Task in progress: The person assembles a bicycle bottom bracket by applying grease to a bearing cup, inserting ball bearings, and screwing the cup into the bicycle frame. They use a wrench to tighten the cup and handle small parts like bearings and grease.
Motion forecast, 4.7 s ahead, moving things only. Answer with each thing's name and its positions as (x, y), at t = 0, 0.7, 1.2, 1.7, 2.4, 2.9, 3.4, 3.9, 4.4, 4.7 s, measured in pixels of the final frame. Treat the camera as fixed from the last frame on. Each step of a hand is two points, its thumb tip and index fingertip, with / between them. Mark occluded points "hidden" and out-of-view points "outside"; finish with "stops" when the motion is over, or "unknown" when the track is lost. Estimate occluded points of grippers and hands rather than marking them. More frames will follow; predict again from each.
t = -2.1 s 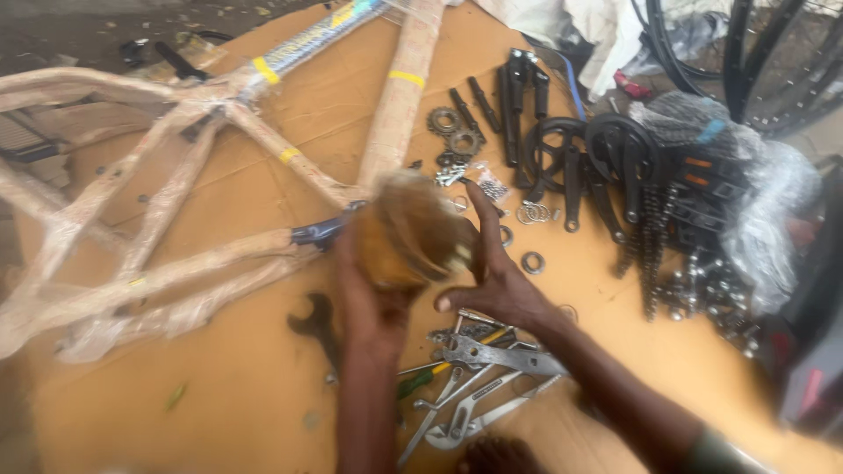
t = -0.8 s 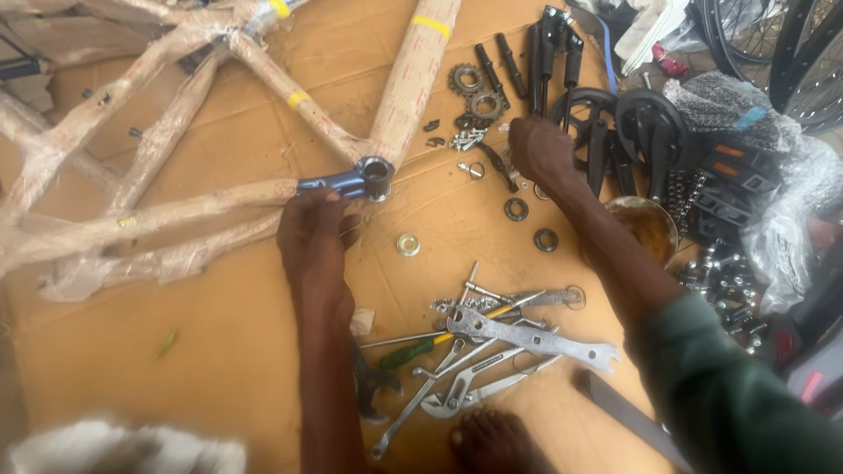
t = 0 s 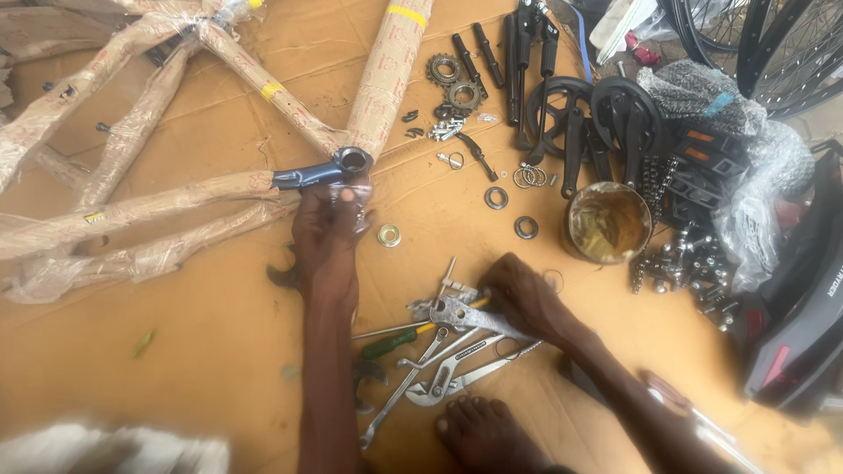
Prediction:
small clear bag of ball bearings: (356, 207) (361, 203) (372, 210) (371, 195) (359, 197) (351, 198) (411, 229) (447, 253) (422, 228) (402, 224)
worn flat metal blade: (458, 290) (451, 257) (442, 217) (409, 214) (419, 264) (426, 296) (463, 301) stops
flat silver multi-spanner: (498, 325) (503, 355) stops
left hand: (348, 194)/(347, 189) (358, 197)/(356, 189) (361, 201)/(358, 197) (365, 205)/(368, 183) (378, 207)/(385, 186) (348, 205)/(343, 180) (397, 210)/(391, 192) (382, 211)/(363, 203) (262, 222)/(207, 186) (313, 190)/(360, 166)
right hand: (490, 294)/(487, 292) (531, 290)/(524, 283) (485, 245)/(474, 219) (466, 225)/(450, 213) (432, 220)/(408, 194) (446, 263)/(441, 230) (407, 212)/(396, 215) (443, 254)/(447, 272) (426, 251)/(402, 216) (411, 240)/(399, 212)

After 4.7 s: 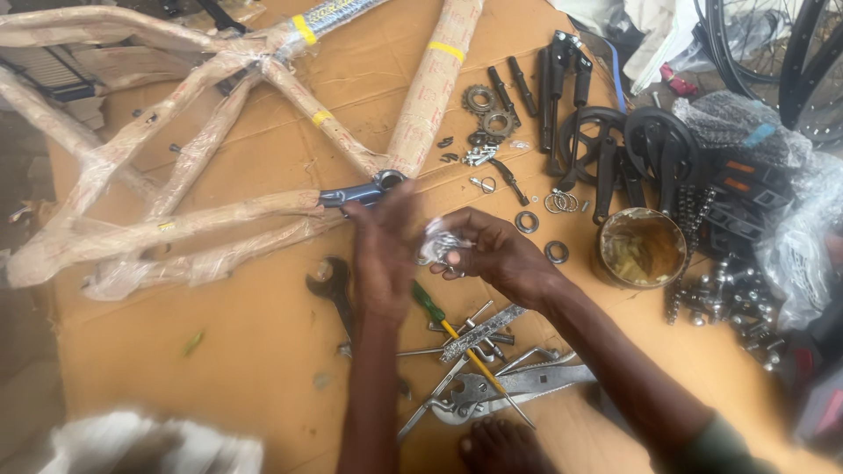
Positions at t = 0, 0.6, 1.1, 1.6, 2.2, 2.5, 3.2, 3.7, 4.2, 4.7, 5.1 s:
small clear bag of ball bearings: (437, 245) (433, 250) (439, 242) (467, 222) (503, 196) stops
silver bearing cup: (424, 255) (424, 255) (424, 255) (424, 255) (424, 255) (426, 251) (431, 243) (439, 238) (438, 236) stops
bunch of loose steel ball bearings: hidden (410, 263) (403, 264) (396, 268) (398, 271) (445, 272) (492, 239) (478, 221) hidden hidden hidden
left hand: (358, 210)/(401, 189) (336, 230)/(403, 191) (334, 236)/(389, 197) (336, 234)/(390, 204) (338, 235)/(393, 206) (433, 242)/(458, 220) (434, 244)/(423, 234) (421, 232)/(436, 233) (420, 236)/(433, 235) (423, 240)/(439, 235) (420, 240)/(432, 237)
right hand: (446, 261)/(435, 234) (436, 263)/(428, 241) (439, 252)/(430, 234) (468, 222)/(479, 223) (508, 170)/(520, 177) (461, 240)/(434, 250) (479, 246)/(473, 243) (466, 236)/(453, 226) (466, 233)/(454, 229) (455, 260)/(438, 235) (464, 266)/(441, 234)

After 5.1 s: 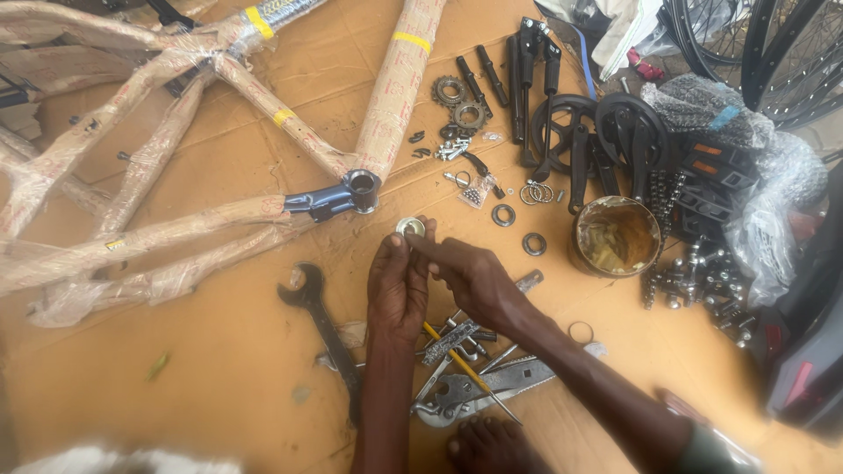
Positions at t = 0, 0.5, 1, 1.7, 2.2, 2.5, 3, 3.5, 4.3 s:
silver bearing cup: (410, 230) (422, 236) (416, 242) (417, 249) (418, 242) (411, 243) (415, 256) stops
right hand: (440, 265)/(415, 233) (437, 244)/(428, 230) (449, 236)/(441, 232) (437, 247)/(426, 241) (438, 270)/(417, 250) (436, 269)/(424, 244) (438, 245)/(432, 238) (439, 250)/(428, 242) (472, 265)/(425, 247)

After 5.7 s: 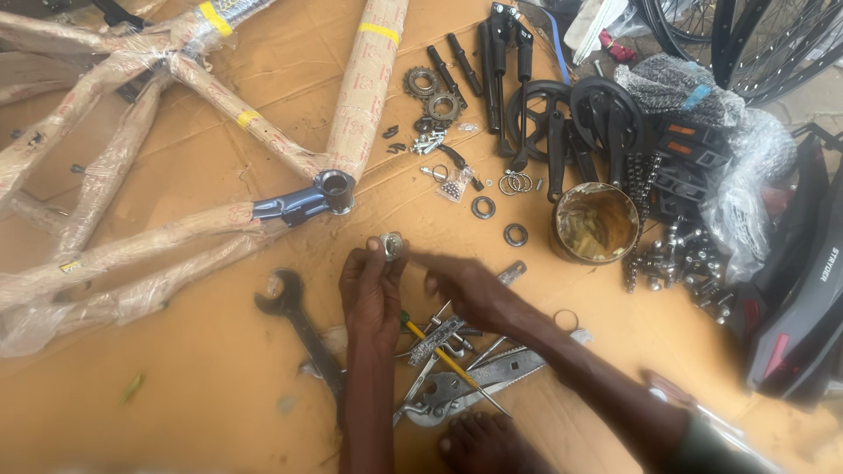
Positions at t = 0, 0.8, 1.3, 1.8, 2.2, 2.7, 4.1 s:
silver bearing cup: (391, 246) (372, 251) (374, 253) (392, 254) (400, 239) (338, 173) (336, 180)
left hand: (372, 245)/(375, 255) (354, 248)/(361, 256) (350, 247)/(367, 250) (380, 247)/(380, 254) (344, 226)/(332, 227) (223, 174)/(212, 207) (224, 174)/(218, 216)
right hand: (440, 281)/(405, 253) (463, 168)/(458, 168) (454, 172)/(453, 172) (424, 240)/(411, 210) (391, 245)/(404, 236) (336, 189)/(324, 169) (339, 192)/(330, 180)

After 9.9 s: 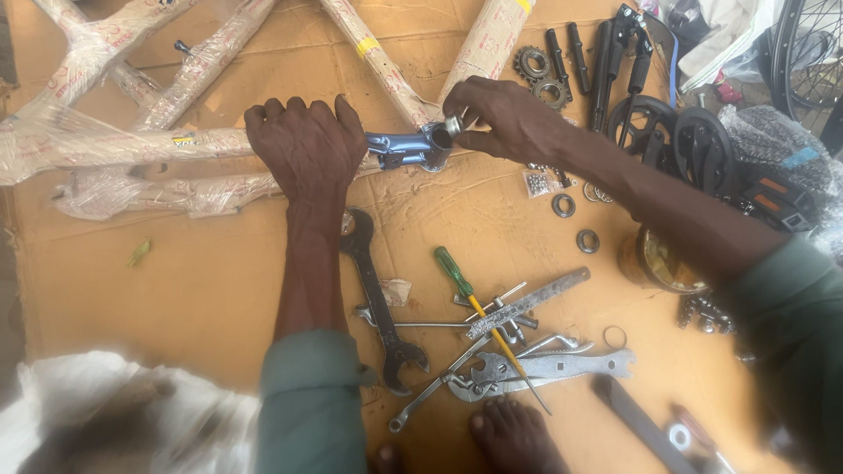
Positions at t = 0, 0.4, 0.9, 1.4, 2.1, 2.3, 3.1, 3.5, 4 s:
right hand: (454, 141)/(447, 117) (445, 151)/(433, 130) (447, 154)/(427, 126) (443, 144)/(443, 124) (444, 144)/(442, 124) (448, 149)/(427, 132) (452, 153)/(426, 128) (448, 152)/(434, 123) (444, 151)/(433, 131)

